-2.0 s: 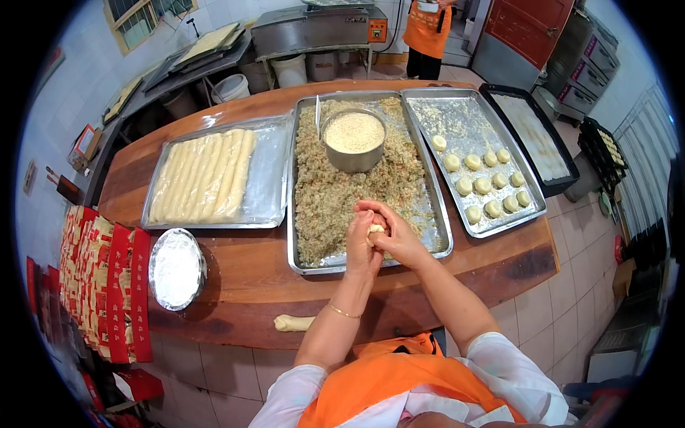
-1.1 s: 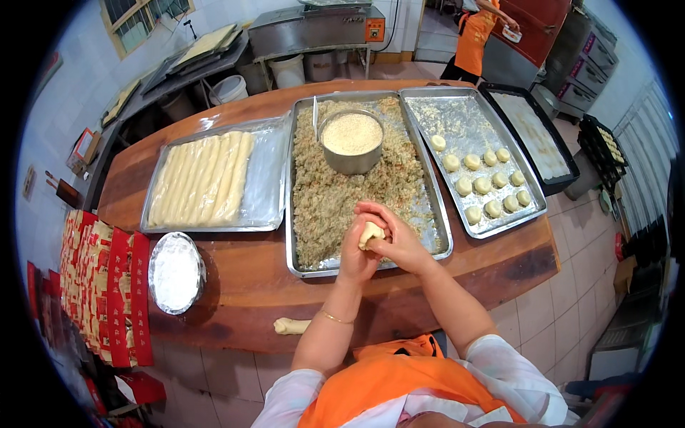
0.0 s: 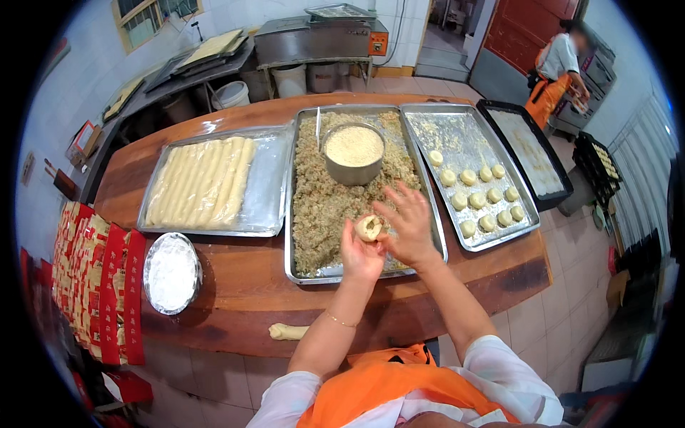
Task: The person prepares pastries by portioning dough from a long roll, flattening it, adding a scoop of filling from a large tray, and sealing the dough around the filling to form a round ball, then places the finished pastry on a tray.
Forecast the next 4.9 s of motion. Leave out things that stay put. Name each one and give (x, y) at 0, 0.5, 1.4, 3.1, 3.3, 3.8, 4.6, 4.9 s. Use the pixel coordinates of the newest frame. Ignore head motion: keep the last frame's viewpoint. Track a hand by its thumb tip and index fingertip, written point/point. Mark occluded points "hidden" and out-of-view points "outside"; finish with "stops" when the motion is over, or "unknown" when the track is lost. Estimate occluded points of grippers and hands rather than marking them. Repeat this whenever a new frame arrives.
round filled pastry: (368, 228) (374, 244) (390, 246) (391, 247) (391, 248) (389, 251) (380, 244) (376, 247)
left hand: (346, 218)/(368, 213) (364, 223)/(373, 226) (374, 226)/(396, 231) (381, 241)/(395, 236) (381, 241)/(398, 232) (372, 243)/(397, 244) (369, 243)/(386, 242) (359, 240)/(381, 229)
right hand: (380, 227)/(382, 196) (372, 246)/(362, 216) (372, 250)/(361, 232) (402, 224)/(365, 228) (397, 231)/(366, 234) (401, 231)/(363, 235) (375, 240)/(382, 231) (392, 243)/(397, 236)

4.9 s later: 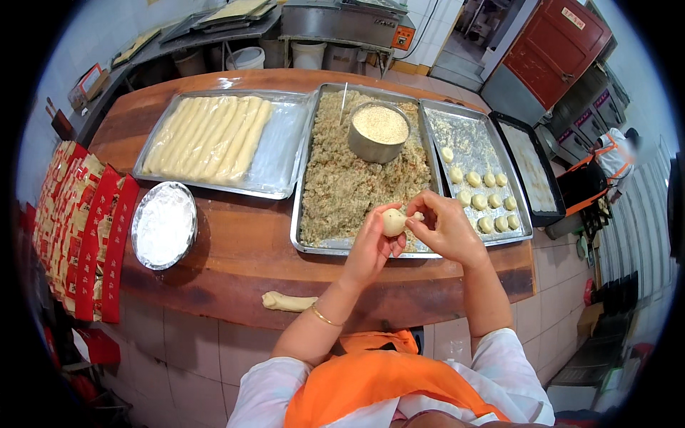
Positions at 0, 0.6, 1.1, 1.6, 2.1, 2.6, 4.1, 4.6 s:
round filled pastry: (393, 223) (390, 231) (390, 238) (394, 256) (379, 295) (362, 296) (367, 295) (373, 304)
small dough scrap: (417, 216) hidden hidden hidden hidden hidden (412, 290) (412, 290)
left hand: (379, 213)/(398, 207) (377, 216)/(395, 214) (374, 223)/(394, 221) (388, 258)/(399, 238) (382, 308)/(383, 287) (369, 290)/(373, 275) (374, 312)/(387, 280) (393, 283)/(387, 269)
right hand: (410, 221)/(416, 215) (412, 229)/(410, 226) (415, 242)/(414, 235) (412, 263)/(412, 259) (416, 284)/(414, 280) (405, 300)/(403, 293) (430, 308)/(428, 305) (426, 304)/(423, 301)

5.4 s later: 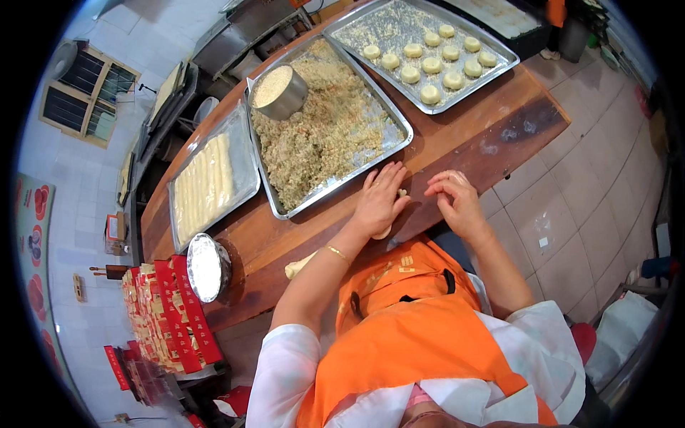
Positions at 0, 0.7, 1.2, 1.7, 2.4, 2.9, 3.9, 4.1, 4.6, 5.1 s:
round filled pastry: (381, 229) (376, 205) (405, 62) (400, 42) (391, 42) stops
short dough roll: (299, 266) (299, 266) (299, 266) (299, 266) (299, 266) (311, 265) (309, 255) (297, 249) (290, 252) (290, 252)
dough piece for pastry wrapper: hidden hidden hidden hidden hidden hidden (349, 235) (354, 227) (362, 230) (353, 238)
left hand: (404, 199)/(399, 169) (344, 196)/(376, 186) (316, 187)/(338, 176) (308, 190)/(321, 189) (294, 223)/(304, 219) (325, 280)/(310, 261) (317, 256)/(313, 250) (307, 260)/(301, 239) (352, 243)/(346, 233) (352, 240)/(349, 233)
right hand: (443, 195)/(435, 193) (381, 220)/(364, 186) (400, 74)/(401, 54) (402, 50)/(396, 37) (387, 43)/(384, 40) (333, 246)/(329, 237) (345, 241)/(344, 246) (358, 233)/(345, 228) (390, 216)/(374, 209) (365, 235)/(358, 231)

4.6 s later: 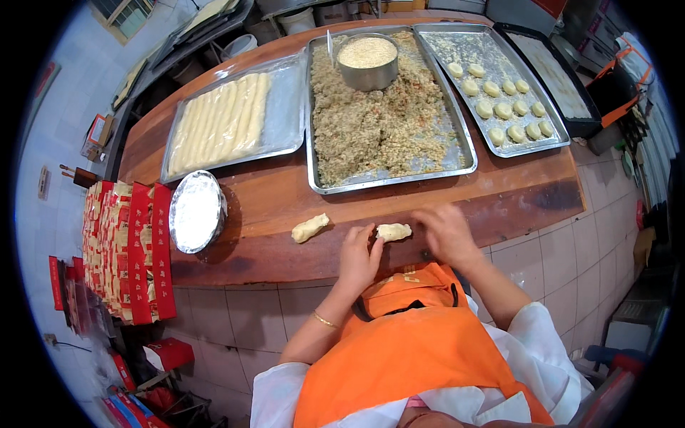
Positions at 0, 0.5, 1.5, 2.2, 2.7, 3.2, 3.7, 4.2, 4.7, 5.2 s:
dough piece for pastry wrapper: (393, 231) (383, 236) (390, 239) (397, 243) (374, 212) (371, 208) (376, 201) (380, 199) (380, 190) (380, 178)
lump of brown filling: hidden hidden hidden hidden hidden hidden (424, 138) (421, 130) (419, 123) (424, 123)
left hand: (379, 240)/(375, 228) (379, 237)/(377, 229) (417, 213)/(429, 187) (387, 236)/(391, 226) (374, 204)/(379, 199) (371, 201)/(378, 194) (375, 193)/(380, 186) (380, 192)/(385, 185) (379, 182)/(384, 174) (378, 170)/(382, 162)
right hand: (429, 229)/(419, 217) (398, 238)/(394, 232) (481, 208)/(478, 201) (466, 206)/(459, 200) (438, 156)/(440, 141) (402, 152)/(405, 137) (415, 111)/(413, 122) (418, 99)/(416, 120) (427, 100)/(418, 115) (434, 93)/(429, 115)

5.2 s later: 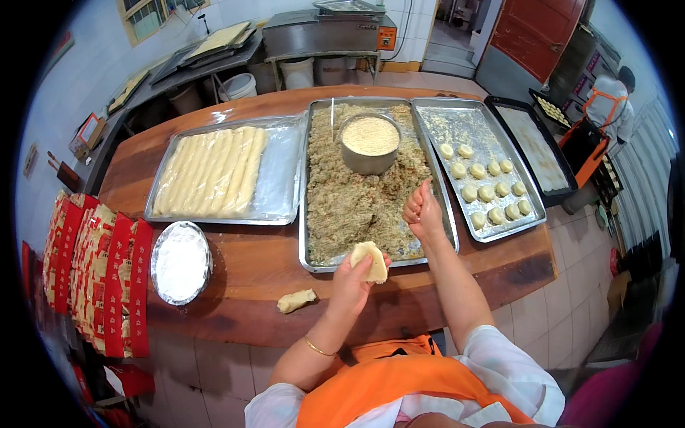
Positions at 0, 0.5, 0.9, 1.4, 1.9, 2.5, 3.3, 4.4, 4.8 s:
dough piece for pastry wrapper: (369, 262) (385, 232) (374, 219) (381, 216) (382, 226) (381, 228) (382, 232) (385, 240) (382, 240)
lump of brown filling: (414, 209) (403, 209) (388, 221) (386, 216) (383, 228) hidden hidden hidden hidden
left hand: (369, 255)/(372, 246) (373, 222)/(383, 217) (374, 219)/(381, 213) (359, 209)/(381, 202) (363, 210)/(375, 210) (367, 210)/(376, 210) (365, 214)/(376, 214) (376, 226)/(386, 230) (369, 222)/(384, 228)
right hand: (427, 180)/(420, 201) (396, 208)/(393, 198) (388, 227)/(384, 217) (387, 220)/(389, 211) (393, 210)/(392, 192) (382, 233)/(375, 206) (384, 235)/(379, 206) (382, 246)/(370, 218) (392, 237)/(382, 208)

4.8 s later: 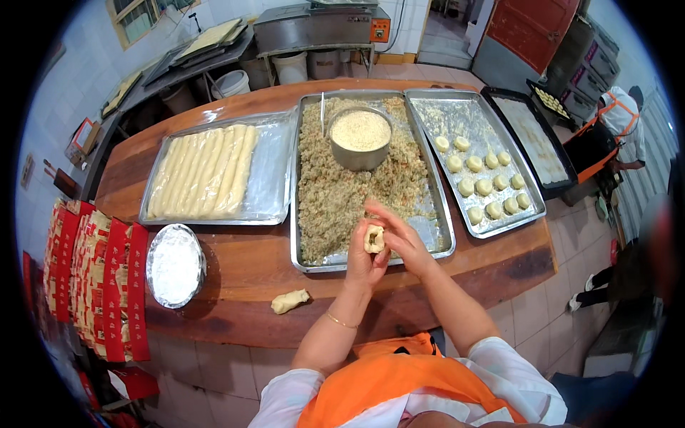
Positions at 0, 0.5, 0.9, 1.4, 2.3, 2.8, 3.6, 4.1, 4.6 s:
dough piece for pastry wrapper: (374, 239) (395, 238) (399, 239) (402, 239) (405, 248) (405, 253) (405, 264) (400, 268) (389, 256)
left hand: (361, 220)/(376, 225) (374, 220)/(398, 210) (377, 224)/(402, 222) (382, 235)/(403, 222) (381, 242)/(399, 226) (390, 249)/(401, 235) (393, 263)/(400, 244) (386, 268)/(404, 238) (389, 261)/(392, 240)
right hand: (384, 236)/(373, 206) (378, 258)/(377, 216) (389, 235)/(378, 216) (396, 230)/(377, 222) (405, 234)/(372, 229) (403, 239)/(368, 237) (403, 256)/(364, 256) (410, 255)/(367, 261) (384, 251)/(387, 246)

